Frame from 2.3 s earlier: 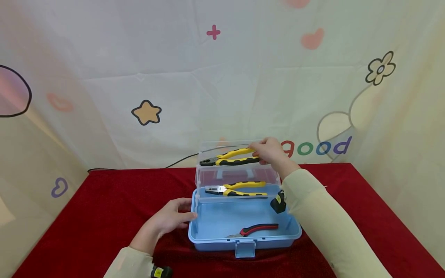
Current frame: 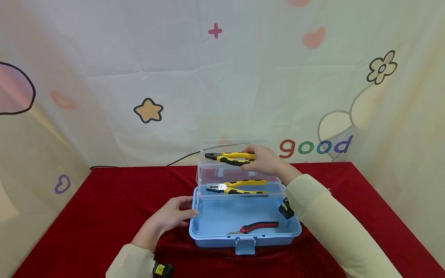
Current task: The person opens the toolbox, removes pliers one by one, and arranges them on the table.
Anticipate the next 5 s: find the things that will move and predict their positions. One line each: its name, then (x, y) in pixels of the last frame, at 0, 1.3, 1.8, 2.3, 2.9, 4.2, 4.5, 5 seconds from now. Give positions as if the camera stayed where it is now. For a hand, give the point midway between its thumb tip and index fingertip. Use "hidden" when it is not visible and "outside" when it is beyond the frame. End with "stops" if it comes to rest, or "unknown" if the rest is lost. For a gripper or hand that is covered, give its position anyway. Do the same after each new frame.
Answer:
yellow and black pliers: (233, 158) (248, 157) (253, 158) (260, 161) (269, 166) (294, 174) (299, 176) (307, 179)
right hand: (242, 160) (259, 158) (265, 160) (271, 164) (278, 169) (302, 179) (307, 180) (316, 184)

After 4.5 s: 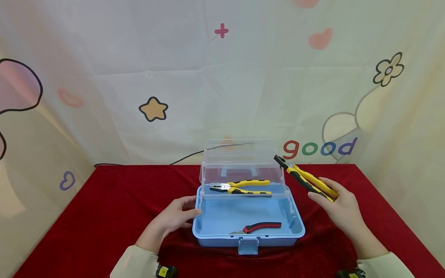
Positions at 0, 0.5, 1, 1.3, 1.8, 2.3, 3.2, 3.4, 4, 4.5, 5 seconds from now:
yellow and black pliers: (303, 177) (311, 180) (318, 185) (319, 189) (321, 193) (324, 196) (325, 199) (325, 199) (325, 202) (321, 204) (318, 207)
right hand: (311, 181) (320, 185) (324, 190) (326, 194) (327, 197) (329, 200) (331, 201) (332, 201) (330, 203) (325, 210) (322, 219)

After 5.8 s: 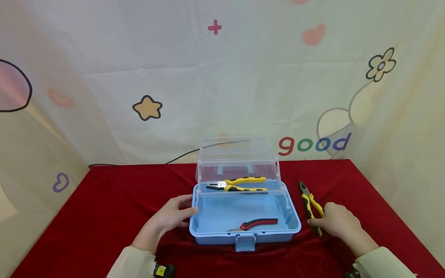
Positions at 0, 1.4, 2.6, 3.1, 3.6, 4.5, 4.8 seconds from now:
yellow and black pliers: (310, 204) (316, 207) (320, 217) stops
right hand: (312, 218) (313, 201) (302, 190) (296, 187) (291, 183) (278, 181) (273, 180)

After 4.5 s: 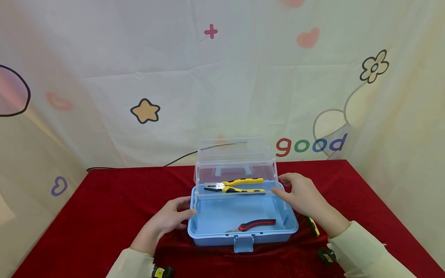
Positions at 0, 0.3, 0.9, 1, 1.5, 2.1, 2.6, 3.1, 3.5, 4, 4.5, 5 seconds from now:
right hand: (275, 182) (270, 181) (264, 179) (262, 178) (255, 180) (253, 181) (253, 183) (251, 182) (250, 183) (252, 183) (253, 188) (254, 187)

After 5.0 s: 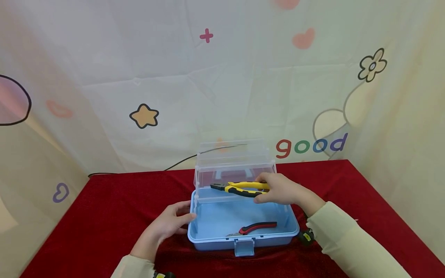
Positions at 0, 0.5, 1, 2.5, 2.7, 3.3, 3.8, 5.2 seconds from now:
yellow and black pliers: (238, 188) (241, 189) (243, 189) (255, 190) (259, 191) (266, 190) (273, 186) (296, 176)
right hand: (254, 190) (254, 189) (255, 191) (267, 191) (272, 194) (279, 192) (284, 189) (307, 181)

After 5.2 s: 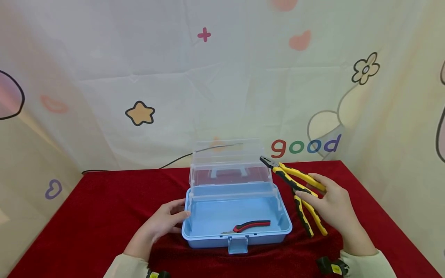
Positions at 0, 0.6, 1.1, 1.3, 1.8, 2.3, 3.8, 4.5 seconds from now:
yellow and black pliers: (290, 175) (297, 175) (299, 175) (298, 176) (307, 178) (313, 179) (329, 188) (332, 192)
right hand: (300, 180) (306, 179) (308, 179) (307, 180) (314, 182) (320, 184) (332, 193) (334, 196)

